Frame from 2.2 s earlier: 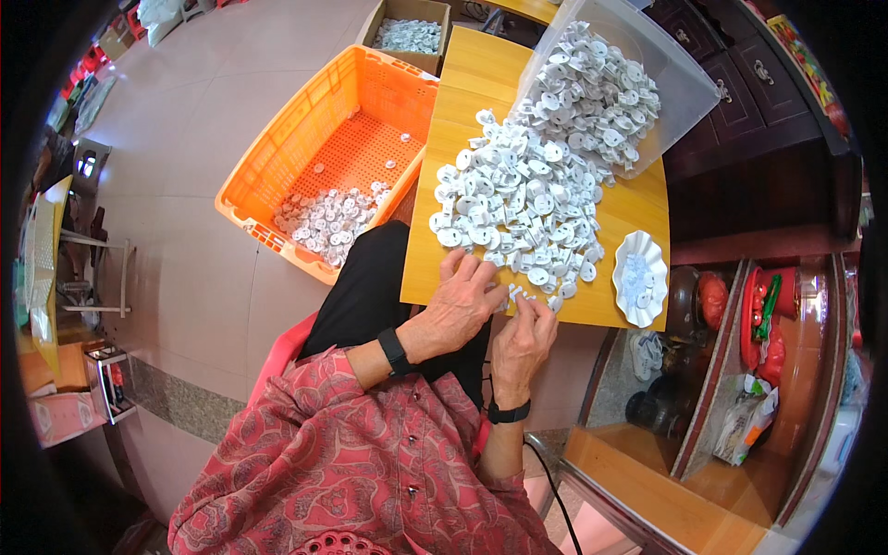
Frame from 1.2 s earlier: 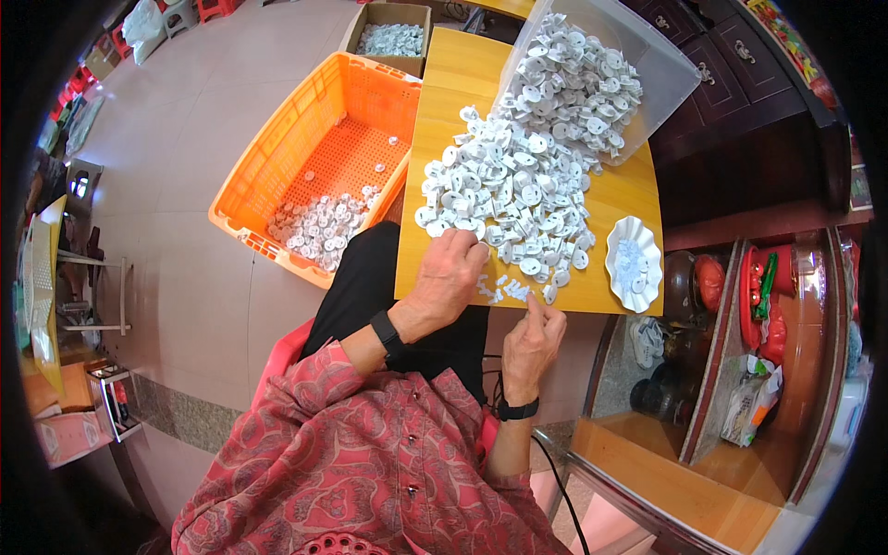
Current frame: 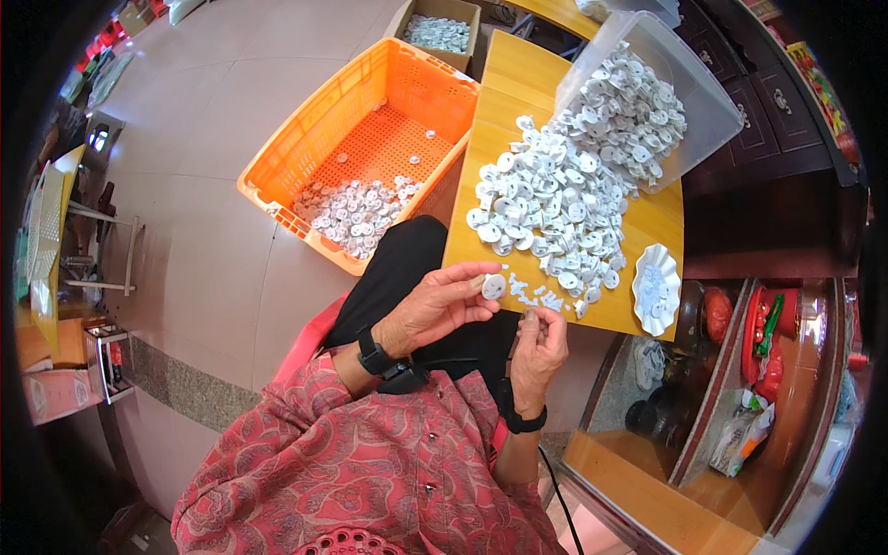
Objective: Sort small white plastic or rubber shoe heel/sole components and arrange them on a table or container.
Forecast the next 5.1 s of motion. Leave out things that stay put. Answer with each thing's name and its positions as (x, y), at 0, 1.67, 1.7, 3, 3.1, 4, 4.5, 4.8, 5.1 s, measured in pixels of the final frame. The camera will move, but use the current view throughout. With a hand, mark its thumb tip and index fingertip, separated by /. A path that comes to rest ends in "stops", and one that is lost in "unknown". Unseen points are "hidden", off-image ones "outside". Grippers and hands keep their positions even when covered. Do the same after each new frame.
left hand: (474, 278)/(496, 267) (488, 308)/(502, 284) (489, 308)/(502, 284) (488, 313)/(501, 286) (487, 308)/(500, 280) stops
right hand: (530, 315)/(532, 313) (507, 309)/(522, 298) (506, 309)/(522, 297) (505, 308)/(521, 297) (507, 308)/(523, 297) (500, 305)/(516, 294) stops

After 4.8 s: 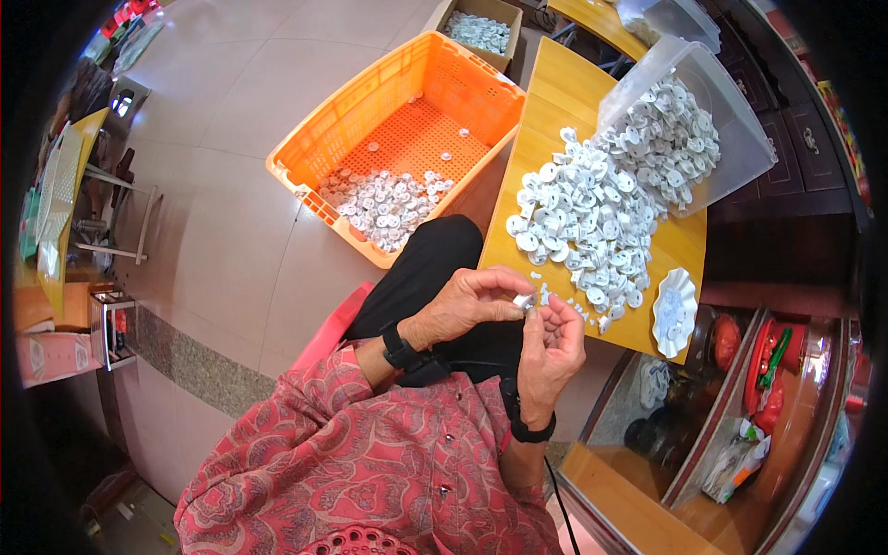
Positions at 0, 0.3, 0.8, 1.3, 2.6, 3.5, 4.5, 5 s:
white plastic disc: (524, 301) (524, 304) (425, 199) hidden hidden hidden hidden hidden
white plastic disc: (527, 241) (527, 241) (527, 241) (527, 241) (529, 267) (534, 302) (529, 306) (525, 305)
left hand: (517, 311)/(529, 290) (518, 314)/(530, 295) (419, 199)/(419, 187) (505, 252)/(509, 236) (513, 270)/(518, 256) (523, 304)/(536, 289) (521, 312)/(536, 297) (522, 313)/(534, 301)
right hand: (532, 312)/(547, 299) (530, 308)/(544, 302) (572, 323)/(578, 321) (561, 329)/(566, 326) (564, 331)/(569, 331) (537, 313)/(546, 313) stops

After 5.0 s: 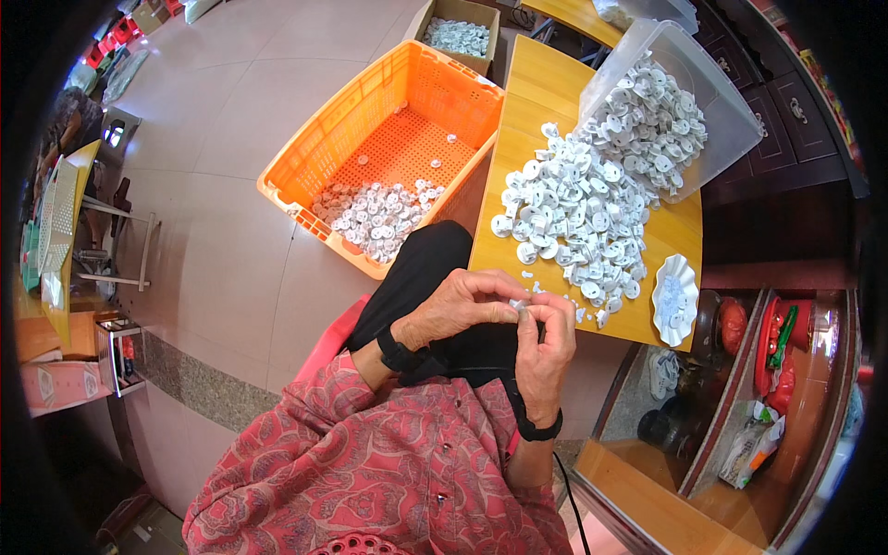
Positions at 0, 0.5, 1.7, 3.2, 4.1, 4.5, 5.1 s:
white plastic disc: (518, 305) (440, 221) hidden hidden hidden hidden hidden
white plastic disc: (527, 253) (527, 253) (530, 254) (536, 301) (529, 290) stops
left hand: (515, 313)/(527, 300) (432, 214)/(435, 208) (524, 258)/(529, 247) (528, 303)/(540, 283) (508, 283)/(530, 273) (507, 280)/(527, 277) (510, 283)/(528, 282)
right hand: (525, 313)/(534, 312) (581, 332)/(586, 328) (561, 324)/(564, 324) (549, 307)/(555, 307) (537, 304)/(544, 304) stops

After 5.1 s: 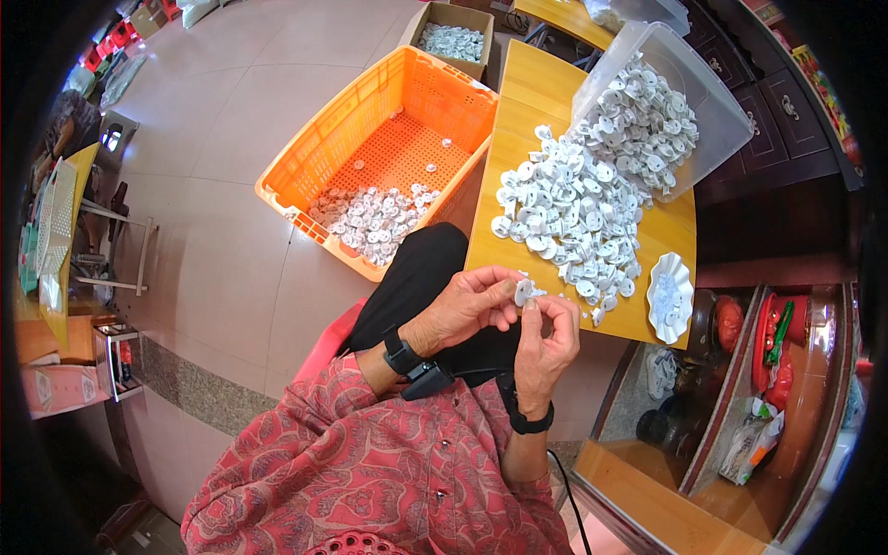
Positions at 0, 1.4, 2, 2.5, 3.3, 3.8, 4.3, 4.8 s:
white plastic disc: (501, 226) (501, 226) (501, 226) (503, 225) (505, 242) (511, 272) (521, 286) (522, 292)
left hand: (506, 281)/(523, 281) (509, 281)/(518, 288) (371, 192)/(385, 197) (503, 234)/(499, 214) (499, 250)/(495, 236) (498, 265)/(513, 256) (502, 280)/(519, 273) (505, 285)/(521, 275)
right hand: (534, 303)/(537, 306) (526, 302)/(527, 305) (566, 325)/(569, 323) (543, 325)/(551, 314) (549, 316)/(553, 317) (541, 304)/(545, 293) (528, 298)/(530, 292) (530, 300)/(534, 300)

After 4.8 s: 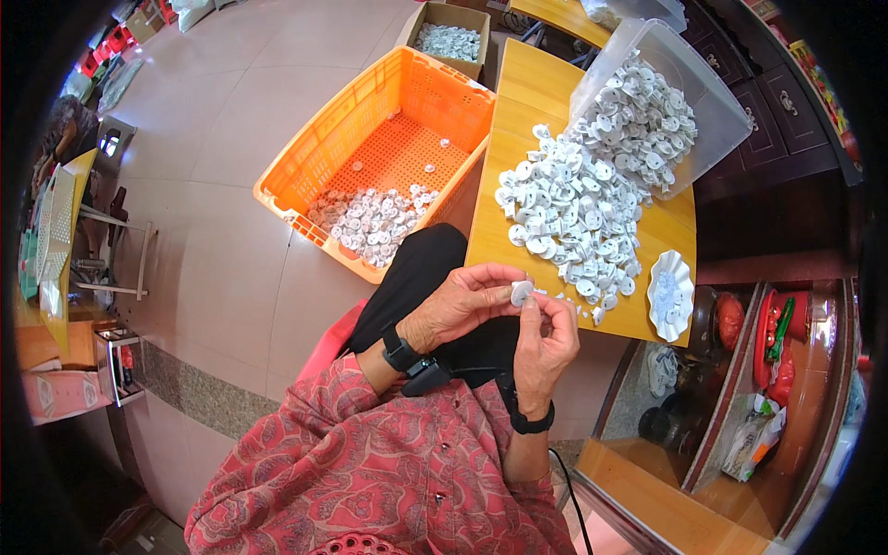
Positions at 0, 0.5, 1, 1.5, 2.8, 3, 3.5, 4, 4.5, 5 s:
left hand: (504, 286)/(521, 275) (510, 295)/(523, 281) (509, 289)/(522, 279) (508, 291)/(522, 279) (507, 289)/(520, 278) (507, 288)/(521, 278) (394, 201)/(397, 196) (466, 226)/(467, 217) (526, 252)/(527, 246) (520, 253)/(522, 251)
right hand: (530, 300)/(534, 300) (528, 304)/(535, 303) (528, 303)/(533, 302) (529, 302)/(535, 303) (530, 299)/(526, 297) (527, 296)/(525, 295) (576, 308)/(577, 306) (556, 319)/(560, 313) (545, 322)/(550, 314) (544, 325)/(551, 317)

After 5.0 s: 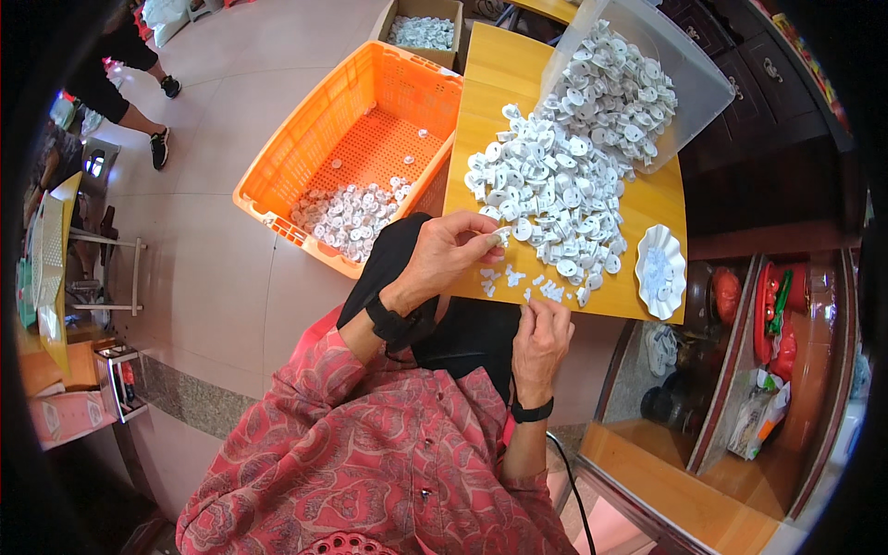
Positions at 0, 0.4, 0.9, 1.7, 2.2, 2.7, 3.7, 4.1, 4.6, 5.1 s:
white plastic disc: (501, 237) (494, 245) (491, 259) (492, 278) (491, 283) (489, 282) (497, 285) (496, 279) hidden hidden
left hand: (494, 236)/(497, 235) (481, 241)/(488, 234) (482, 261)/(488, 246) (485, 281)/(498, 260) (488, 287)/(500, 270) (490, 291)/(502, 277) (487, 281)/(498, 273) (484, 276)/(494, 268) (363, 191)/(349, 186) (491, 229)/(497, 212)
right hand: (527, 309)/(534, 300) (533, 304)/(538, 301) (525, 294)/(530, 292) (506, 286)/(515, 276) (503, 291)/(509, 280) (501, 288)/(509, 276) (502, 286)/(514, 282) (501, 281)/(514, 276) (538, 297)/(546, 295) (526, 312)/(532, 303)

